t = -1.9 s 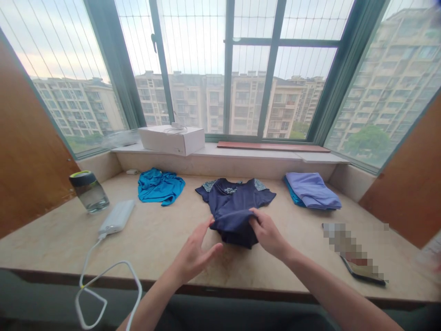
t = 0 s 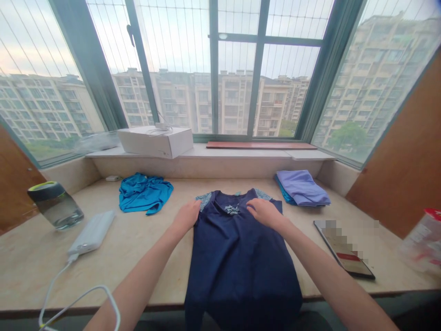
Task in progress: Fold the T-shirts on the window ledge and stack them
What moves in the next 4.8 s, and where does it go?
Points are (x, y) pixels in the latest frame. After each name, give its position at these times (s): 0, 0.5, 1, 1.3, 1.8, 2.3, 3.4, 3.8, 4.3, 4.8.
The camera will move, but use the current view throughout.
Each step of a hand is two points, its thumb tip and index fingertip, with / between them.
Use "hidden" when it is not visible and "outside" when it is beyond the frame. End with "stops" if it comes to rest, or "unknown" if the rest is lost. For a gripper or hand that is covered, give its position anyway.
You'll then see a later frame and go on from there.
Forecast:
left hand: (199, 209)/(202, 206) (196, 211)/(195, 209) (190, 209)/(193, 206) (186, 208)/(187, 207) (182, 202)/(186, 199) (180, 204)/(184, 202) (228, 198)/(234, 193) (230, 195)/(233, 194) (237, 197)/(239, 195) (247, 203)/(248, 197)
right hand: (248, 210)/(245, 209) (217, 208)/(218, 207) (218, 207)/(220, 208) (219, 207)/(221, 206) (221, 207)/(222, 206) (232, 201)/(233, 205) (275, 208)/(277, 205) (277, 205)/(277, 208) (275, 205)/(277, 205) (261, 209)/(261, 202)

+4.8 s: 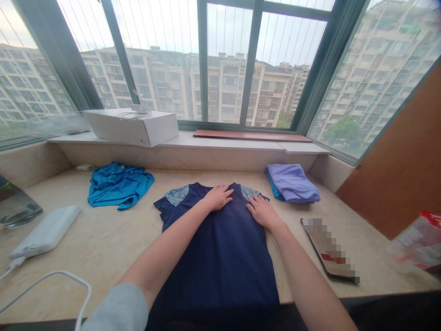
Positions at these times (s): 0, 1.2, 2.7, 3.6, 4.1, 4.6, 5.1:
left hand: (232, 199)/(234, 192) (166, 203)/(165, 205) (177, 196)/(178, 194) (181, 197)/(184, 194) (178, 196)/(184, 193) (212, 205)/(213, 205) (203, 204)/(205, 196)
right hand: (247, 205)/(248, 197) (261, 206)/(260, 204) (227, 209)/(223, 205) (217, 212)/(220, 198) (222, 201)/(219, 195) (225, 202)/(221, 200) (227, 204)/(227, 197)

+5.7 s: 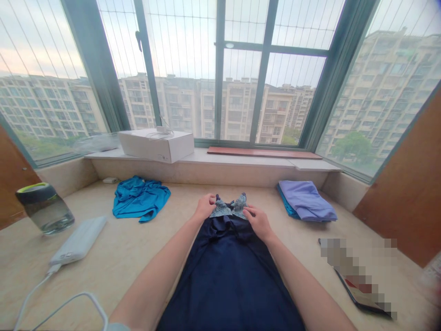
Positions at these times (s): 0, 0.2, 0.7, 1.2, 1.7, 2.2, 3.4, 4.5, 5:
navy T-shirt with patterned shoulders: (229, 267) (230, 268) (231, 270) (226, 252) (222, 277) (221, 284) (222, 242) (215, 269) (220, 266)
left hand: (216, 208)/(217, 199) (214, 210)/(216, 200) (219, 212)/(215, 206) (208, 176)/(209, 175) (194, 248)/(203, 241) (202, 237)/(207, 227) (196, 210)/(199, 205) (215, 264)/(218, 243) outside/(221, 288)
right hand: (243, 210)/(241, 210) (246, 208)/(247, 206) (245, 211)/(246, 203) (252, 185)/(254, 182) (263, 258)/(248, 255) (251, 246)/(245, 242) (257, 215)/(254, 211) (234, 257)/(230, 236) outside/(222, 280)

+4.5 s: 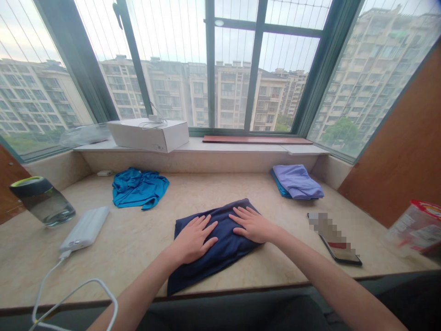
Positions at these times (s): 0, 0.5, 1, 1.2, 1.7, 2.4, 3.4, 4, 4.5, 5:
navy T-shirt with patterned shoulders: (217, 244) (221, 239) (223, 257) (225, 258) (231, 241) (228, 230) (261, 180) stops
left hand: (217, 239)/(218, 222) (217, 302)/(223, 256) (209, 300)/(226, 284) (220, 285)/(231, 266) (216, 243)/(222, 224) (215, 222)/(216, 209) (195, 203)/(200, 203) (195, 204)/(200, 204) (193, 204)/(199, 205) (165, 201)/(167, 195)
right hand: (233, 231)/(229, 215) (238, 293)/(224, 250) (253, 298)/(232, 291) (255, 287)/(242, 273) (237, 220)/(235, 220) (229, 246)/(228, 225) (251, 179)/(254, 176) (278, 179)/(286, 172) (274, 172)/(281, 171) (267, 182)/(266, 183)

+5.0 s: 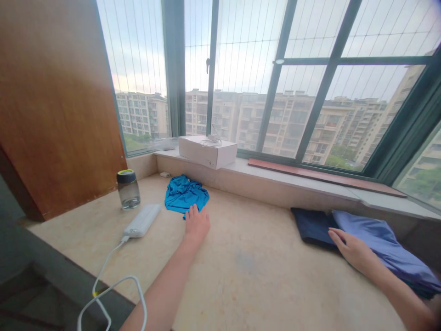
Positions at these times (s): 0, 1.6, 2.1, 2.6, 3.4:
bright blue T-shirt with logos: (186, 195) (244, 298) (239, 298) (249, 314) (226, 296)
left hand: (206, 214)/(209, 209) (216, 245)/(226, 238) (204, 219)/(212, 213) (263, 323)/(266, 288) (171, 215)/(175, 217)

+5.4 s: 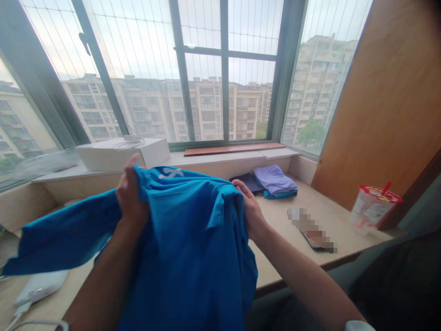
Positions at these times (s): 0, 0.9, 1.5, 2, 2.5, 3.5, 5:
bright blue T-shirt with logos: (183, 244) (216, 268) (220, 260) (215, 262) (214, 261) (212, 260) (209, 262)
left hand: (161, 175)/(158, 162) (187, 244)/(192, 234) (182, 217)/(180, 205) (168, 225)/(168, 227) (173, 225)/(169, 228) (166, 221)/(167, 213) (222, 226)/(221, 214)
right hand: (235, 187)/(230, 184) (229, 240)/(225, 231) (247, 193)/(247, 192) (207, 216)/(205, 214) (197, 218)/(197, 212) (231, 219)/(228, 211) (263, 207)/(262, 203)

